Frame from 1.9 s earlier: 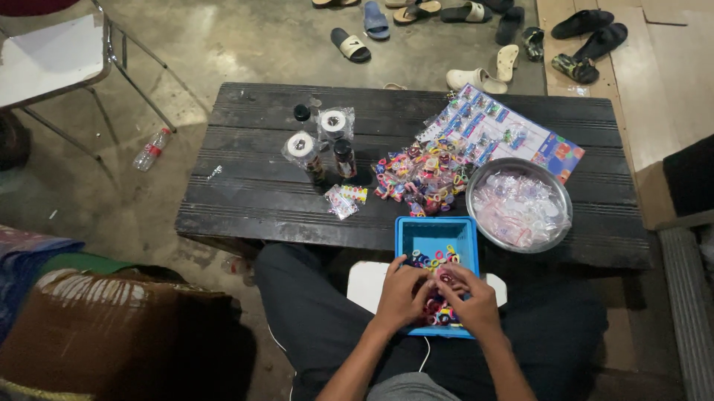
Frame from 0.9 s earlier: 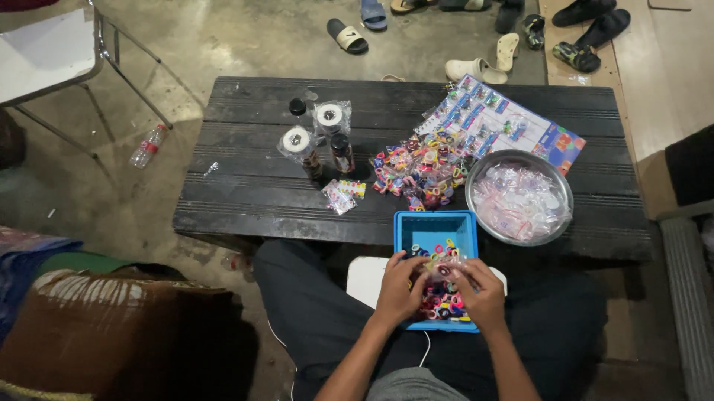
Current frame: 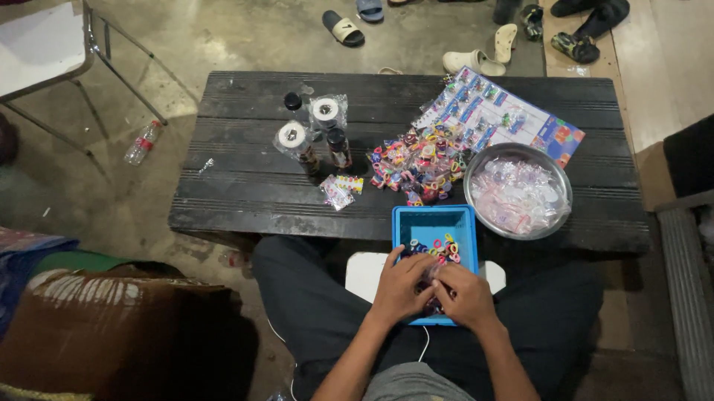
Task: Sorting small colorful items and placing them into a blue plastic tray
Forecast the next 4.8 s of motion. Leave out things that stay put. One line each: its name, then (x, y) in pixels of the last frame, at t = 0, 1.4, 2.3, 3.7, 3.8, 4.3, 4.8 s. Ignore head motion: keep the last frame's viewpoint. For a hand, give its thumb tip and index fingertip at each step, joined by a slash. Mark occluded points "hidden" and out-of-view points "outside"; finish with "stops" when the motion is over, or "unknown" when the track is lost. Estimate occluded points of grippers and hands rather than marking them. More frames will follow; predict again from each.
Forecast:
left hand: (436, 284)/(438, 259) (444, 284)/(431, 261) (444, 282)/(430, 259) (440, 287)/(429, 261) (437, 282)/(431, 261) (430, 269)/(430, 251) (424, 263)/(428, 250)
right hand: (435, 282)/(434, 281) (437, 298)/(437, 284) (444, 266)/(449, 254) (436, 273)/(432, 273) (428, 280)/(429, 275) (439, 268)/(438, 262) (446, 267)/(449, 266)

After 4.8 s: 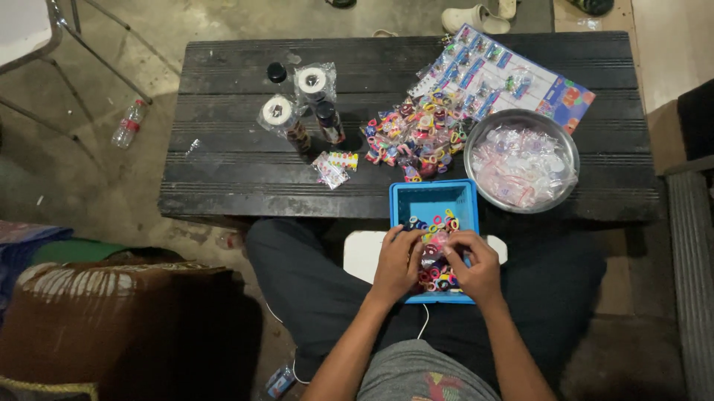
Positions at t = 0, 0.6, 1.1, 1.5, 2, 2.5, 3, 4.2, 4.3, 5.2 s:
left hand: (422, 243)/(426, 230) (430, 258)/(428, 228) (434, 262)/(426, 227) (436, 259)/(432, 236) (429, 257)/(434, 233) (430, 257)/(435, 237) (435, 258)/(437, 241) (431, 252)/(424, 233) (431, 251)/(424, 234) (437, 256)/(430, 235)
right hand: (444, 247)/(448, 246) (444, 245)/(447, 243) (434, 253)/(435, 250) (433, 254)/(434, 251) (423, 257)/(425, 250) (425, 255)/(427, 253) (421, 261)/(431, 258) (425, 271)/(432, 265) (432, 265)/(429, 258) (436, 250)/(435, 248)

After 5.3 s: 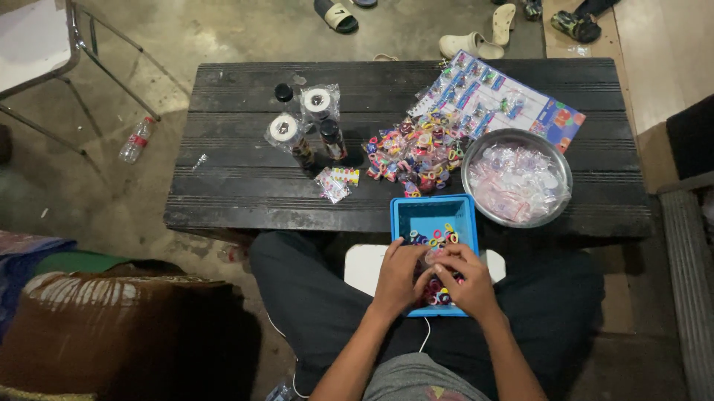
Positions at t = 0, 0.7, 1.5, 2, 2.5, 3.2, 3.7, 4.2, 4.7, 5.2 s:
right hand: (436, 265)/(433, 262) (430, 285)/(431, 277) (436, 273)/(431, 263) (443, 260)/(448, 254) (426, 273)/(426, 265) (429, 268)/(429, 260) (421, 274)/(427, 269) (424, 268)/(423, 271) (424, 270)/(426, 264) (439, 262)/(439, 259)

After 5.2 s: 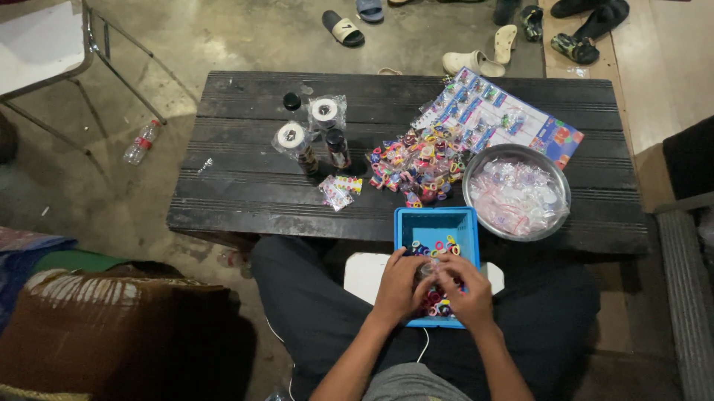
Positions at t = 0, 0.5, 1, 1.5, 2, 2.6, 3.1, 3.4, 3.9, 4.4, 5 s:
right hand: (438, 271)/(438, 269) (432, 295)/(427, 276) (438, 279)/(436, 270) (440, 271)/(443, 262) (427, 282)/(427, 273) (428, 280)/(428, 276) (439, 272)/(436, 265) stops

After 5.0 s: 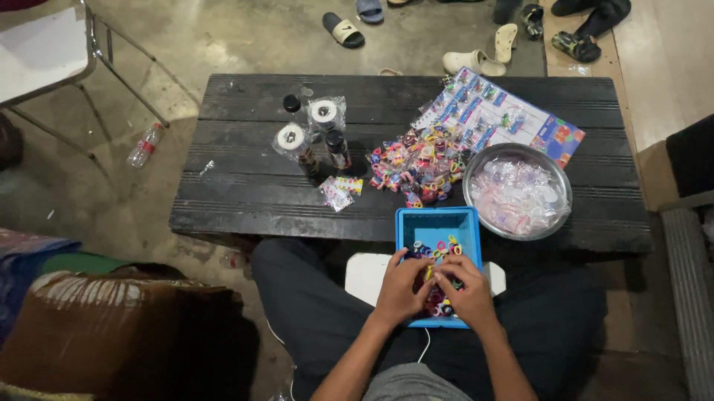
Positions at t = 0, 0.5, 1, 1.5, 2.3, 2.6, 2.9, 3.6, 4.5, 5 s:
right hand: (437, 275)/(436, 272) (439, 273)/(437, 269) (432, 277)/(434, 275) (432, 279)/(433, 273) (443, 266)/(435, 260) (434, 283)/(427, 272) (439, 291)/(430, 278) (441, 270)/(442, 259) (444, 268)/(441, 268) (443, 267)/(433, 255)

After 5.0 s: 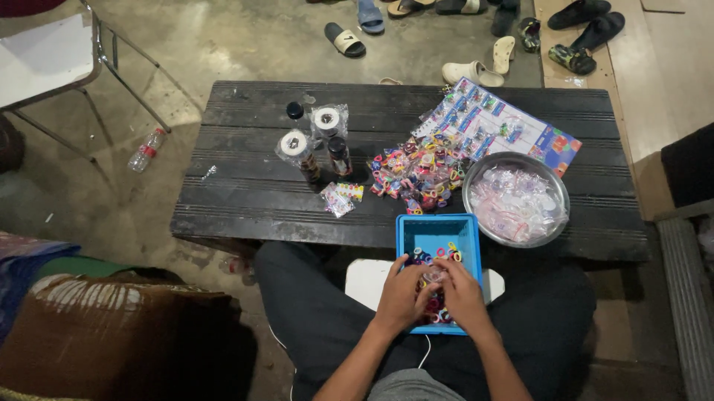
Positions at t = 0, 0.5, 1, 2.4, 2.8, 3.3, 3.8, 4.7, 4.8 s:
right hand: (444, 274)/(434, 262) (435, 302)/(421, 289) (430, 292)/(425, 288) (440, 278)/(439, 274) (430, 285)/(429, 282) (438, 278)/(435, 277) (438, 278)/(435, 276) (435, 282)/(432, 278) (450, 276)/(441, 275)

